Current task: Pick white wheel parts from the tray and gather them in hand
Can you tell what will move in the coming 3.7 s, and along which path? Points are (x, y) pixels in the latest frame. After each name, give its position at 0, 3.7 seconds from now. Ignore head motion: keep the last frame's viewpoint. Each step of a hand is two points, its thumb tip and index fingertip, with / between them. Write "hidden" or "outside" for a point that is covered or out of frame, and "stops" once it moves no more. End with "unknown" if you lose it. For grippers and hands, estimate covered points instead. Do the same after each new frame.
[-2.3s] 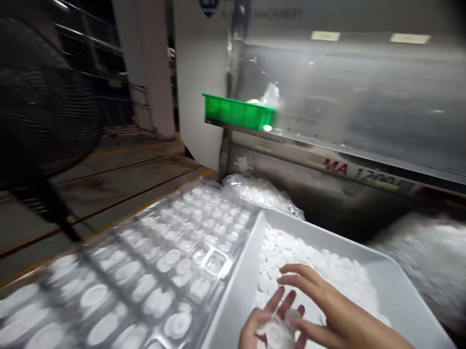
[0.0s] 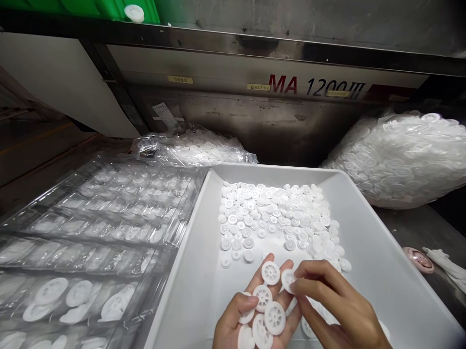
left hand: (258, 292)/(272, 257) (256, 303)/(270, 252)
right hand: (305, 295)/(292, 290) (288, 319)/(270, 306)

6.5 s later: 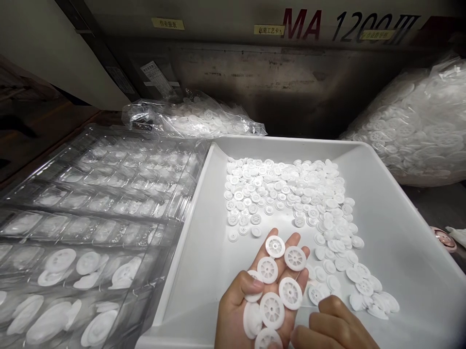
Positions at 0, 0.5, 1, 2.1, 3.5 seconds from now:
left hand: (263, 277)/(274, 237) (261, 276)/(270, 231) (270, 278)/(275, 237) (263, 276)/(278, 234) (261, 262)/(278, 234)

